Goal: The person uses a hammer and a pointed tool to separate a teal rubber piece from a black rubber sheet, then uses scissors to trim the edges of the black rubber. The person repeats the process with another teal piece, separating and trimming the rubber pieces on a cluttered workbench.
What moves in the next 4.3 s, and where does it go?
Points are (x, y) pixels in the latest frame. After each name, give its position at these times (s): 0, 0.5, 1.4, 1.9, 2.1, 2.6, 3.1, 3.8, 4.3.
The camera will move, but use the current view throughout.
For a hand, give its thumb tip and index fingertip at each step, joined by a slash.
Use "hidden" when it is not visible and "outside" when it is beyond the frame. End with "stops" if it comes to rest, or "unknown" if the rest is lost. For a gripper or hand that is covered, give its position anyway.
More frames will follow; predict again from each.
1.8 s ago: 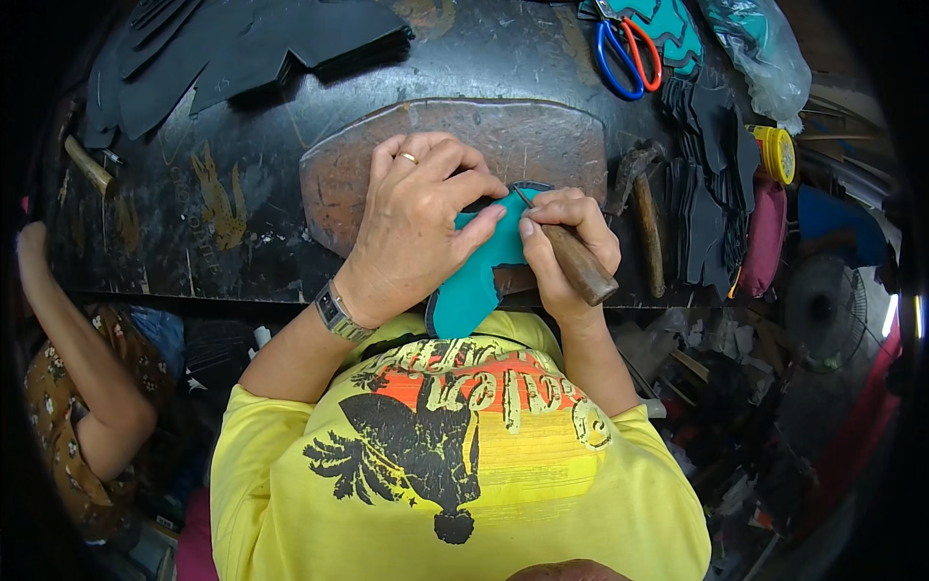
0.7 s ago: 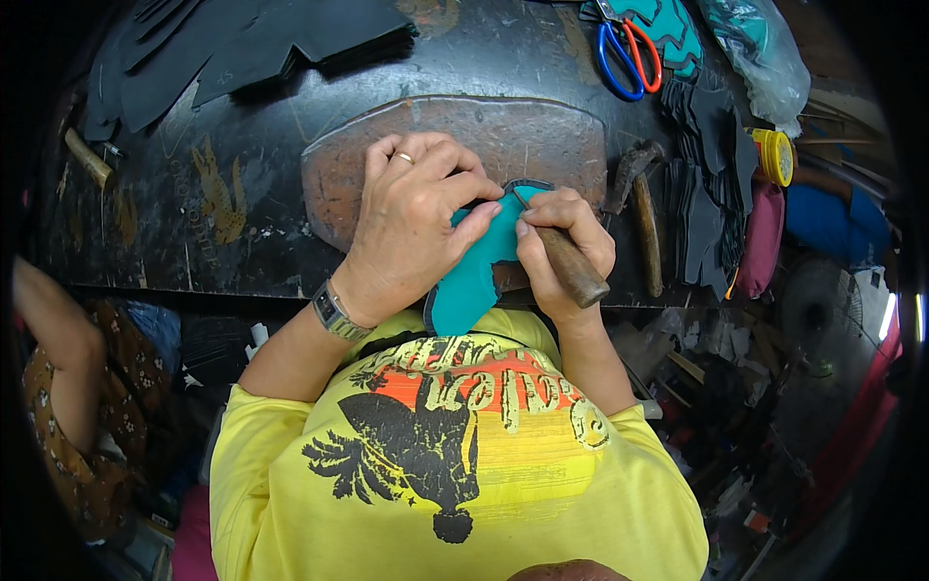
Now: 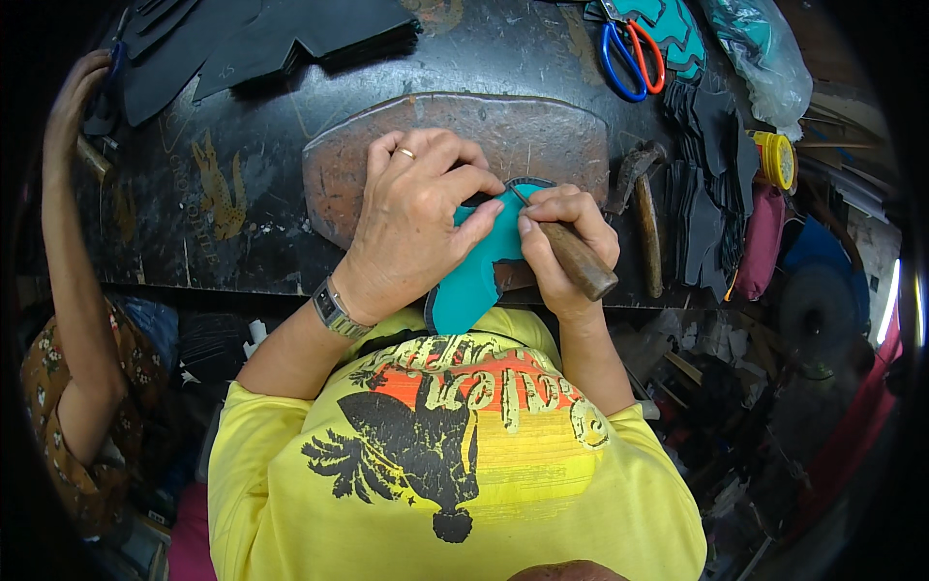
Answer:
teal and black rubber piece with folded edge: (479, 259) (477, 258) (477, 256) (471, 247) (468, 248) (462, 247) (463, 241) (477, 248) (475, 252)
wooden-handled awl: (572, 254) (562, 261) (563, 254) (553, 251) (552, 249) (551, 243) (547, 234) (576, 233) (570, 236)
left hand: (490, 208)/(491, 187) (485, 213)/(484, 195) (486, 208)/(487, 187) (447, 239)/(432, 188) (445, 246)/(433, 190) (429, 200)/(433, 179) (458, 188)/(450, 163) (476, 205)/(482, 187) (478, 209)/(484, 196)
right hand: (520, 223)/(534, 212) (514, 228)/(524, 221) (513, 220)/(522, 213) (508, 215)/(518, 208) (507, 215)/(520, 210) (506, 210)/(519, 206) (504, 210)/(519, 204) (521, 206)/(532, 203) (516, 211)/(525, 206)

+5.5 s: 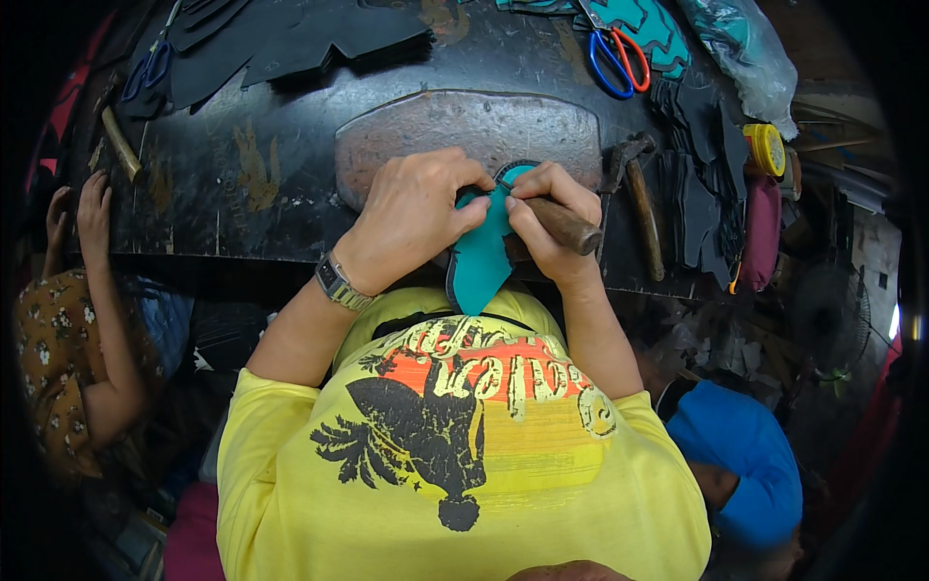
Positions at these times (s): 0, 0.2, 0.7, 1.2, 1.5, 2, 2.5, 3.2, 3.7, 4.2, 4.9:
teal and black rubber piece with folded edge: (485, 237) (487, 234) (519, 219) (518, 223) (517, 230) (522, 228) (524, 228) (519, 230) (519, 234) (509, 252) (499, 256)
wooden-handled awl: (557, 222) (574, 225) (671, 227) (617, 278) (597, 261) (626, 290) (626, 309) (601, 292) (627, 273) (557, 280) (529, 256)
wooden-handled cobbler's hammer: (640, 196) (640, 196) (658, 177) (604, 198) (576, 194) (604, 202) (612, 219) (581, 210) (620, 198) (630, 201) (630, 201)
left hand: (482, 203)/(480, 186) (483, 200)/(480, 184) (509, 188)/(505, 177) (509, 190)/(508, 175) (499, 206)/(494, 180) (500, 213)/(504, 200) (500, 220)/(508, 208) (494, 210)/(490, 196) (503, 209)/(501, 196) (514, 224)/(519, 205) (508, 219)/(503, 202)
right hand: (510, 201)/(520, 196) (530, 199)/(535, 186) (641, 202)/(661, 188) (580, 228)/(607, 183) (566, 232)/(578, 178) (579, 245)/(601, 201) (573, 260)/(594, 214) (567, 256)/(582, 210) (606, 235)/(628, 196) (538, 235)/(554, 226) (528, 223)/(537, 216)

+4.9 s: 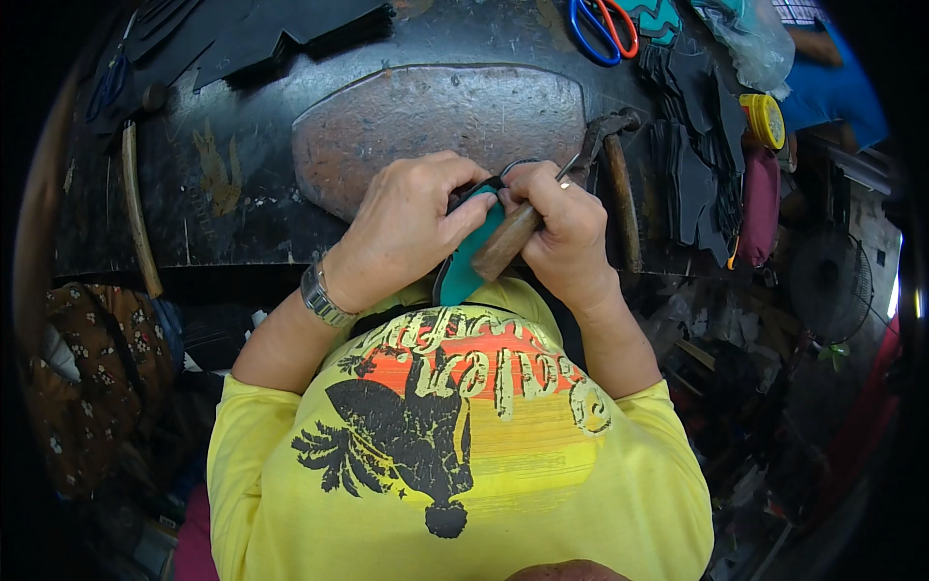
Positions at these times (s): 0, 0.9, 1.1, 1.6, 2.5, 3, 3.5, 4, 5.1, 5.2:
teal and black rubber piece with folded edge: (476, 240) (492, 226) (490, 224) (483, 227) (486, 236) (491, 233) (485, 235) (483, 235) (491, 229) (494, 229)
wooden-handled awl: (509, 238) (660, 243) (630, 220) (592, 285) (583, 295) (618, 303) (567, 307) (567, 300) (591, 287) (608, 292)
wooden-handled cobbler's hammer: (618, 177) (616, 164) (615, 164) (564, 201) (556, 216) (585, 207) (544, 227) (546, 221) (551, 208) (572, 197)
left hand: (483, 200)/(478, 181) (466, 209)/(484, 189) (471, 210)/(483, 189) (470, 207)/(465, 188) (473, 219)/(480, 207) (471, 218)/(476, 209) (471, 216)/(473, 199) (463, 203)/(472, 186) (457, 214)/(457, 197) (458, 214)/(461, 198)
right hand: (506, 203)/(515, 195) (625, 201)/(642, 186) (614, 199)/(637, 180) (571, 250)/(582, 200) (556, 267)/(575, 219) (567, 264)/(591, 212) (543, 279)/(553, 207) (545, 271)/(552, 213) (551, 258)/(559, 194) (563, 251)/(578, 188)

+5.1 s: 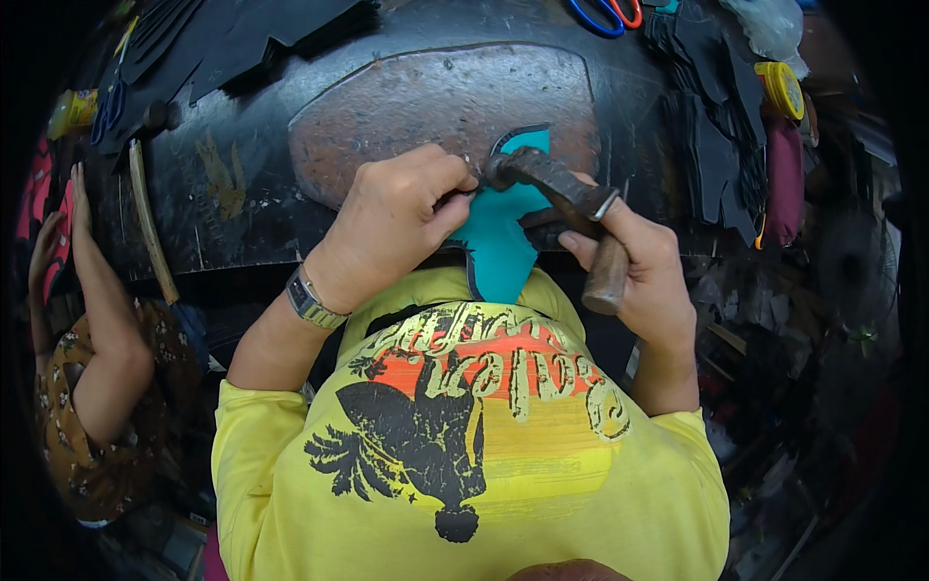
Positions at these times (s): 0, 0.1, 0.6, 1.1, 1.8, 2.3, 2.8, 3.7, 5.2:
wooden-handled awl: (608, 272) (626, 277) (606, 291) (580, 297) (581, 308) (576, 309) (573, 307) (567, 308) (566, 289)
wooden-handled cobbler's hammer: (557, 189) (579, 176) (572, 191) (547, 218) (545, 230) (541, 230) (539, 229) (529, 226) (520, 208)
left hand: (464, 202)/(463, 184) (465, 202)/(467, 185) (469, 205)/(469, 193) (451, 201)/(456, 180) (447, 200)/(448, 186) (438, 204)/(445, 190) (439, 206)/(442, 187) (438, 192)/(440, 178) (457, 198)/(432, 113)
right hand: (566, 243)/(568, 174) (576, 235)/(587, 165) (561, 249)/(562, 183) (556, 261)/(554, 208) (551, 292)/(545, 203) (549, 286)/(541, 203) (544, 287)/(539, 201) (541, 271)/(533, 211) (535, 256)/(537, 201)

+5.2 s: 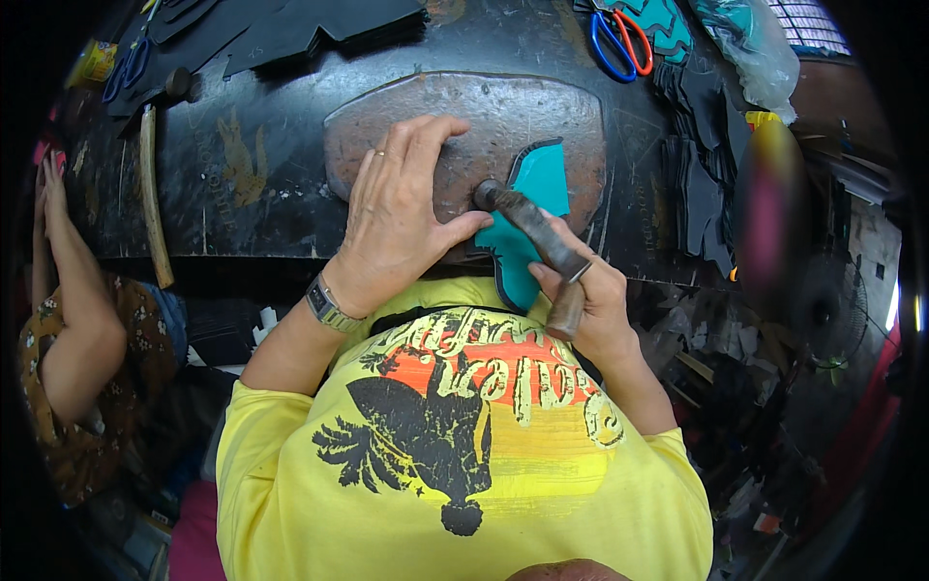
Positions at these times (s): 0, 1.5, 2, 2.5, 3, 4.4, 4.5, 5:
teal and black rubber piece with folded edge: (525, 225) (497, 152) (496, 155) (492, 149) (488, 144) (464, 67) (363, 10) (328, 20)
wooden-handled awl: (568, 306) (583, 326) (629, 317) (685, 360) (631, 307) (639, 231) stops
wooden-handled cobbler's hammer: (531, 229) (552, 246) (608, 219) (711, 256) (631, 235) (675, 221) stops
left hand: (473, 215)/(466, 132) (469, 175)/(480, 146) (476, 179)/(488, 157) (466, 208)/(506, 178) (508, 253)/(535, 192) (448, 37)/(429, 26) outside (253, 68)/(196, 53)
right hand: (540, 275)/(549, 225) (546, 286)/(552, 232) (588, 265)/(603, 226) (628, 284)/(668, 248) (604, 268)/(627, 229) (623, 189)/(643, 169) (619, 193)/(637, 174) (627, 199)/(644, 176)

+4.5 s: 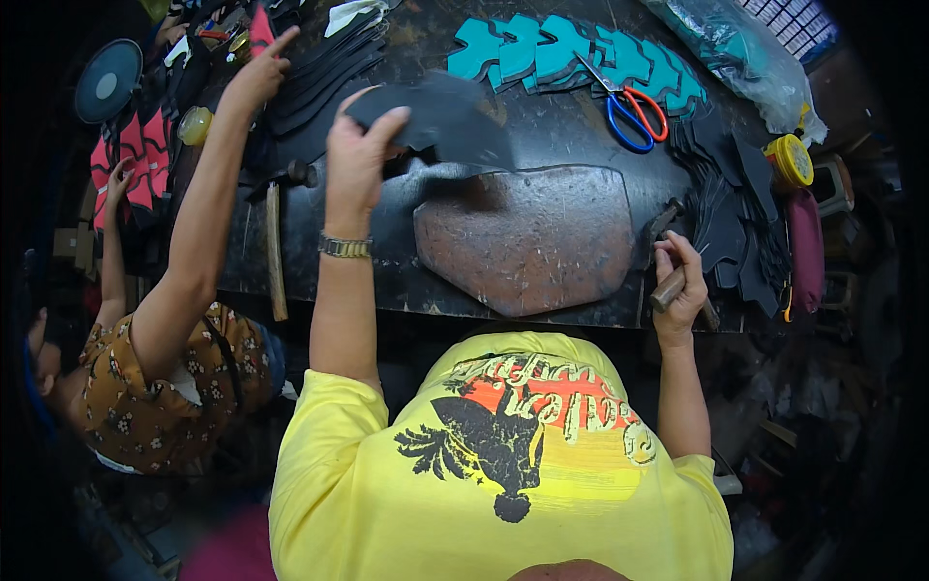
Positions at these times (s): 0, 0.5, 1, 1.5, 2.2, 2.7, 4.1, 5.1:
teal and black rubber piece with folded edge: (433, 123) (408, 131) (423, 122) (439, 122) (460, 117) (447, 123) stops
wooden-handled awl: (669, 288) (672, 290) (702, 281) (629, 243) (500, 131) (548, 102) (624, 243) (647, 208)
stack of black notched rubber pieces: (406, 153) (406, 153) (432, 132) (445, 131) (461, 128) (448, 133) stops
teal and black rubber piece with flat edge: (472, 48) (472, 48) (472, 48) (472, 48) (472, 48) (472, 48) (529, 212) (533, 238)
left hand: (407, 113)/(387, 98) (356, 167)/(309, 148) (411, 161)/(393, 90) (429, 171)/(396, 92) (447, 169)/(425, 87) (451, 90)/(418, 60) (523, 213)/(520, 202) (495, 205)/(511, 213)
right hand: (655, 254)/(666, 233) (661, 257)/(670, 233) (688, 258)/(700, 239) (596, 215)/(606, 187) (485, 134)/(486, 100) (533, 100)/(542, 77) (570, 228)/(576, 221) (630, 117)/(631, 96)

